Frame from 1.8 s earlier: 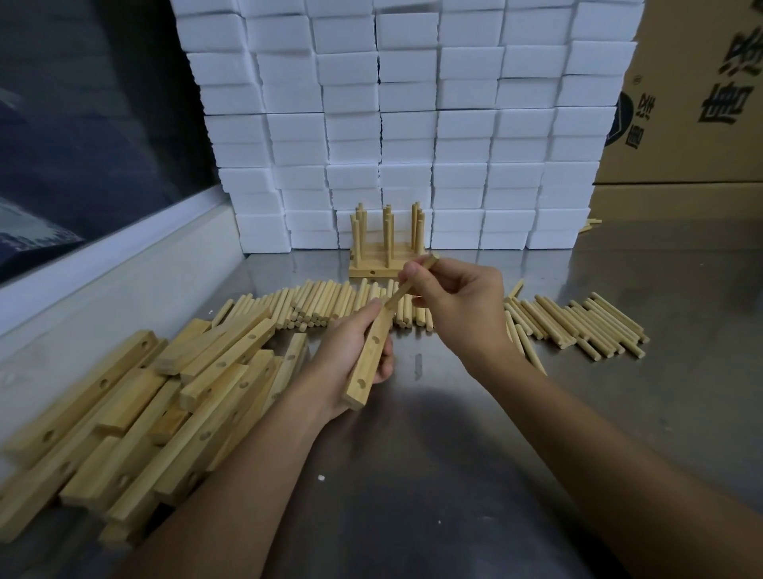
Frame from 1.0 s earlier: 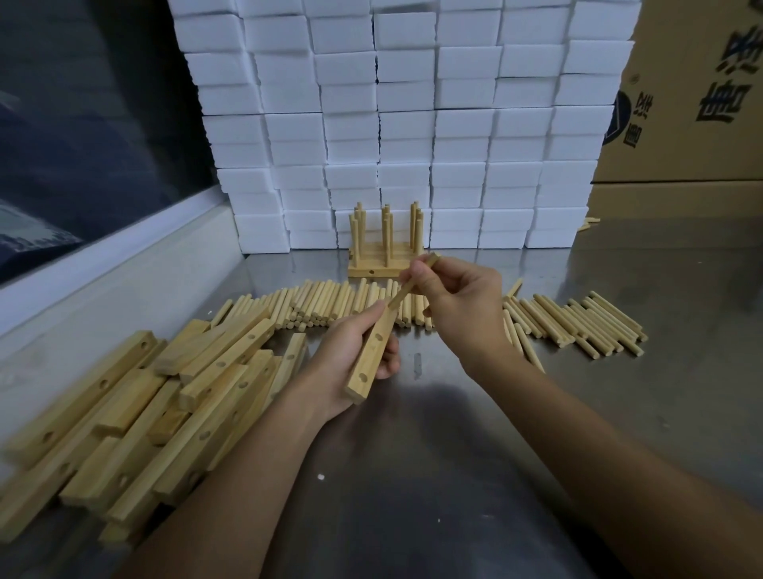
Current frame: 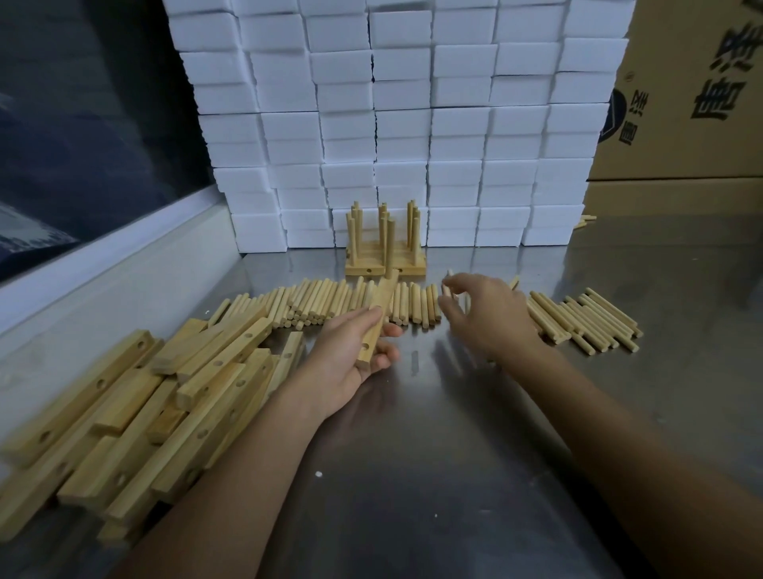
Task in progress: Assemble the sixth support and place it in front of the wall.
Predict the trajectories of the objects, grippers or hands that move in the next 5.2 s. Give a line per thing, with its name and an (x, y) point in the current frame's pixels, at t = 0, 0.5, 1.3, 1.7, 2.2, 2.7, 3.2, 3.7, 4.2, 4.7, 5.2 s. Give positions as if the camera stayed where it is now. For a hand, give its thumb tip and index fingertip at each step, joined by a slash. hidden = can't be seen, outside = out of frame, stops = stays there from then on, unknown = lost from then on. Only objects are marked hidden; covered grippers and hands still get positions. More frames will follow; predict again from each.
thin wooden dowel: (390, 248) (387, 248) (386, 242) (376, 239) (371, 240) (369, 240) (373, 242) (379, 241) (383, 243) (389, 244) (389, 241)
thin wooden dowel: hidden (438, 303) (438, 283) (447, 298) (440, 304) (446, 291) (443, 277) (409, 277) (398, 276) (384, 279) (385, 276)
left hand: (381, 313)/(393, 315) (379, 310)/(392, 312) (371, 304)/(381, 302) (373, 304)/(384, 301) (376, 308)/(387, 308) (375, 309)/(385, 308) (374, 315)/(385, 311) (378, 315)/(394, 310) (382, 316)/(394, 312) (384, 322)/(393, 325) (384, 324)/(391, 328)
right hand: (441, 293)/(444, 277) (437, 313)/(448, 325) (446, 295)/(440, 289) (426, 279)/(444, 315) (417, 293)/(428, 313) (431, 283)/(436, 284) (436, 272)/(438, 277) (404, 277)/(400, 276) (391, 276)/(391, 276) (376, 273)/(385, 288) (377, 271)/(385, 289)

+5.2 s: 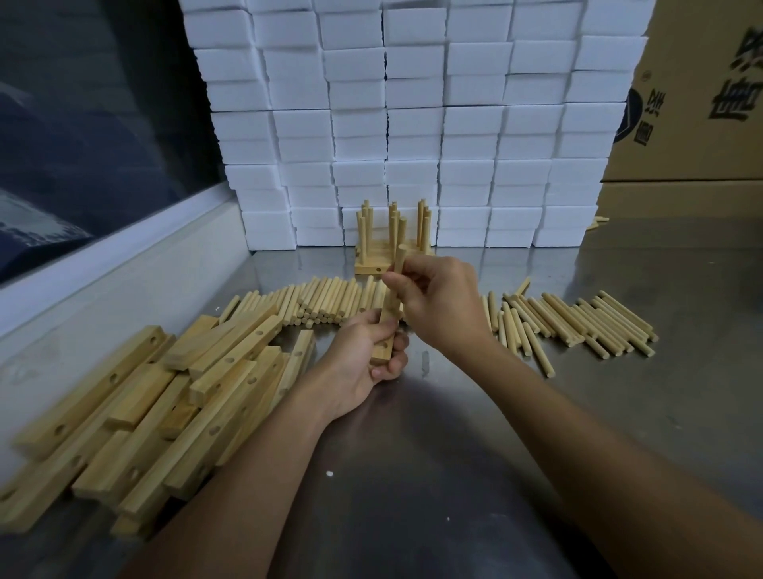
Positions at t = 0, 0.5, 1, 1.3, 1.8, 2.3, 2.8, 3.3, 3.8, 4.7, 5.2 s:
wooden bar with three holes: (386, 324) (390, 326) (379, 321) (375, 318) (375, 317) (376, 317) (376, 316) (375, 317) (367, 316) (363, 323) (366, 324)
thin wooden dowel: (402, 240) (408, 242) (384, 238) (378, 241) (377, 240) (379, 240) (377, 240) (378, 241) (361, 243) (351, 248) (354, 249)
thin wooden dowel: (397, 276) (403, 277) (384, 270) (380, 272) (380, 271) (381, 270) (380, 271) (380, 272) (367, 271) stops
thin wooden dowel: hidden hidden hidden hidden hidden hidden (461, 292) (452, 283) (459, 286) (422, 288) (396, 307)
left hand: (394, 324)/(402, 327) (396, 326)/(406, 327) (387, 320)/(395, 318) (386, 318)/(394, 313) (384, 317)/(392, 313) (385, 316)/(393, 311) (385, 317)/(392, 311) (383, 318)/(391, 312) (363, 306)/(380, 312) (365, 310)/(380, 312) (367, 310)/(400, 307)
right hand: (389, 270)/(397, 288) (390, 270)/(397, 289) (374, 275)/(386, 268) (440, 280)/(445, 289) (455, 314)/(465, 319) (436, 318)/(456, 328) (475, 284)/(482, 300) (460, 263)/(464, 278) (446, 267)/(443, 282) (399, 288)/(388, 302) (384, 303)/(379, 327)

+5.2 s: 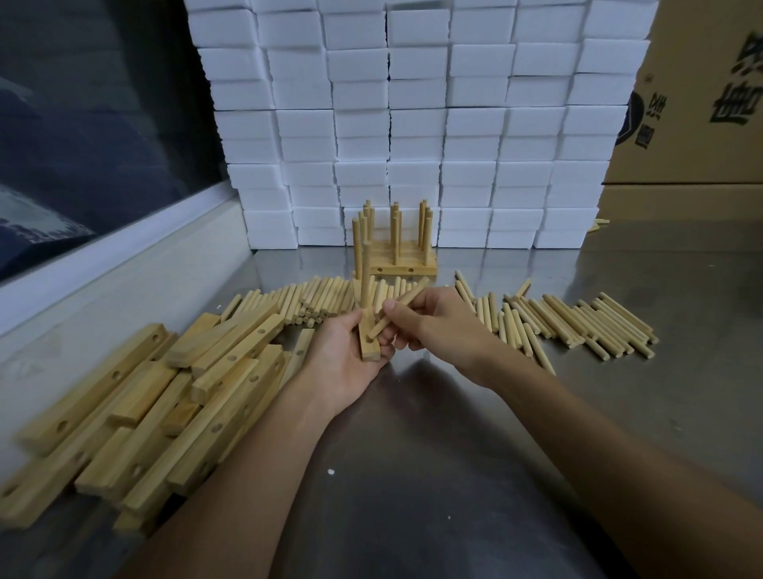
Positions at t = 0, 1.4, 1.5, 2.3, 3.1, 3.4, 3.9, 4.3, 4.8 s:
wooden bar with three holes: (367, 324) (367, 328) (367, 329) (364, 327) (367, 327) (368, 324) (358, 313) (357, 309) (370, 298)
thin wooden dowel: (356, 248) (362, 252) (363, 252) (363, 253) (366, 253) (368, 248) (328, 255) (323, 253) (345, 242)
thin wooden dowel: (366, 275) (371, 274) (371, 275) (371, 275) (376, 276) (383, 273) (370, 270) (368, 268) (390, 256)
thin wooden dowel: (398, 307) (374, 308) (373, 308) (374, 308) (377, 311) (392, 307) (417, 281) (416, 282) (436, 273)
left hand: (369, 310)/(402, 306) (366, 315)/(390, 307) (367, 314)/(393, 307) (362, 318)/(392, 320) (364, 311)/(393, 311) (372, 308)/(401, 310) (375, 310)/(398, 308) (372, 308)/(392, 306) (388, 305)/(394, 297)
right hand: (386, 302)/(381, 327) (365, 316)/(372, 322) (364, 317)/(371, 325) (369, 316)/(378, 342) (370, 320)/(375, 338) (381, 311)/(389, 330) (400, 301)/(402, 315) (390, 312)/(392, 318) (414, 301)/(405, 314)

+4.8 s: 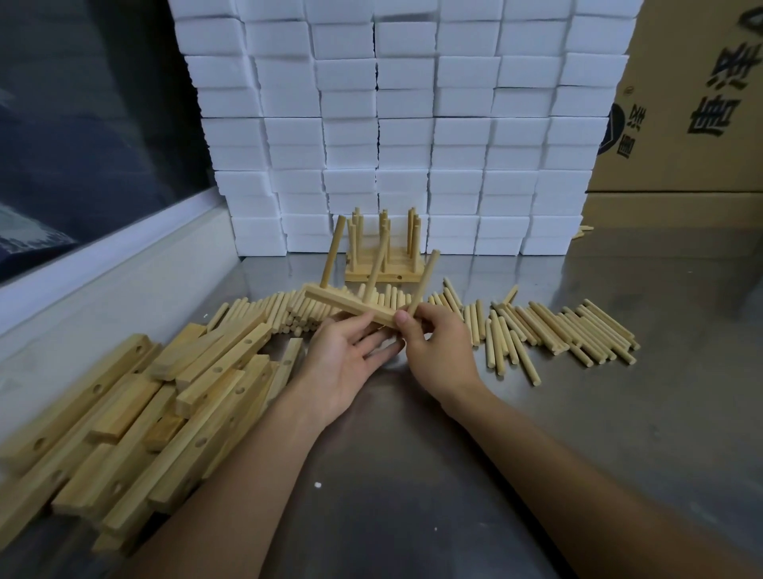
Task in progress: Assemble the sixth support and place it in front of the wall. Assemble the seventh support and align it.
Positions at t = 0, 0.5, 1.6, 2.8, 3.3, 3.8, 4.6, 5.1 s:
wooden bar with three holes: (358, 307) (386, 288) (382, 280) (388, 283) stops
thin wooden dowel: (333, 252) (355, 246) (355, 252) stops
thin wooden dowel: (377, 266) (398, 250) (386, 251) stops
thin wooden dowel: (423, 282) (444, 257) (421, 252) stops
wooden bar with three holes: (283, 372) (283, 372) (283, 372) hidden (322, 360) (352, 342) (397, 317) (386, 331)
left hand: (376, 314)/(382, 305) (375, 319)/(374, 309) (373, 316)/(372, 311) (321, 336)/(322, 330) (345, 302)/(349, 287) (347, 290)/(338, 276) (371, 298)/(396, 300) (383, 299)/(399, 309)
right hand: (402, 310)/(393, 323) (431, 283)/(427, 288) (412, 274)/(427, 278) (400, 313)/(401, 318) (399, 311)/(400, 319) (392, 299)/(399, 321) (395, 305)/(403, 330) (396, 308)/(407, 344)

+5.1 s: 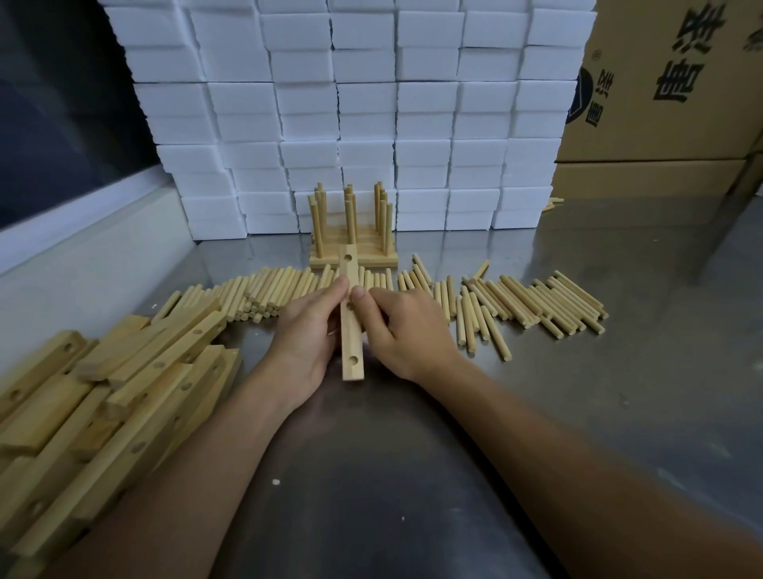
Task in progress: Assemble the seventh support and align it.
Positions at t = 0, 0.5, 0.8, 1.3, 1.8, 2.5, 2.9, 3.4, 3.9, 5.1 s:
wooden bar with three holes: (351, 313) (335, 312) (336, 312) (336, 313) (337, 314) (338, 313) stops
thin wooden dowel: hidden hidden hidden (393, 293) (383, 264) (403, 273) (398, 277) (405, 281) hidden (397, 289)
left hand: (346, 278)/(364, 288) (330, 276)/(354, 297) (332, 275)/(354, 297) (332, 275)/(355, 296) (335, 277)/(356, 296) (336, 276)/(357, 296) (336, 278)/(357, 295) (336, 278)/(357, 296) (337, 277)/(358, 294) (363, 300)/(368, 277)
right hand: (359, 287)/(373, 325) (378, 302)/(389, 302) (384, 300)/(395, 305) (394, 305)/(400, 305) (395, 273)/(395, 292) (379, 258)/(406, 295) (379, 262)/(402, 299) (388, 271)/(383, 273) (404, 272)/(396, 233) (383, 283)/(380, 276)

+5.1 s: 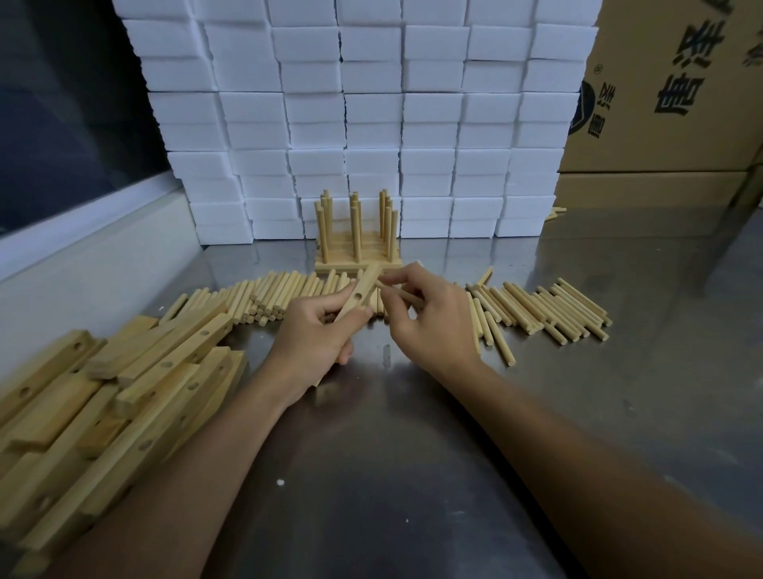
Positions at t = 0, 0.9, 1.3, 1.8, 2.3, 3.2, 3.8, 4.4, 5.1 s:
wooden bar with three holes: (347, 313) (341, 317) (342, 315) (337, 314) (359, 335) (334, 325) stops
thin wooden dowel: (402, 294) (393, 293) (399, 295) (386, 298) (404, 267) (337, 251) stops
thin wooden dowel: hidden hidden hidden hidden hidden (410, 300) (408, 271) (401, 284) (431, 288)
left hand: (368, 304)/(373, 281) (359, 306)/(369, 331) (356, 308)/(363, 301) (349, 299)/(357, 322) (366, 300)/(382, 314) (338, 293)/(362, 302) stops
right hand: (388, 288)/(384, 280) (377, 289)/(386, 307) (383, 281)/(386, 321) (387, 300)/(376, 292) (392, 271)/(381, 268) (416, 303)/(424, 304) (416, 271)/(423, 265) (417, 261)/(422, 269) (416, 272)/(405, 263)

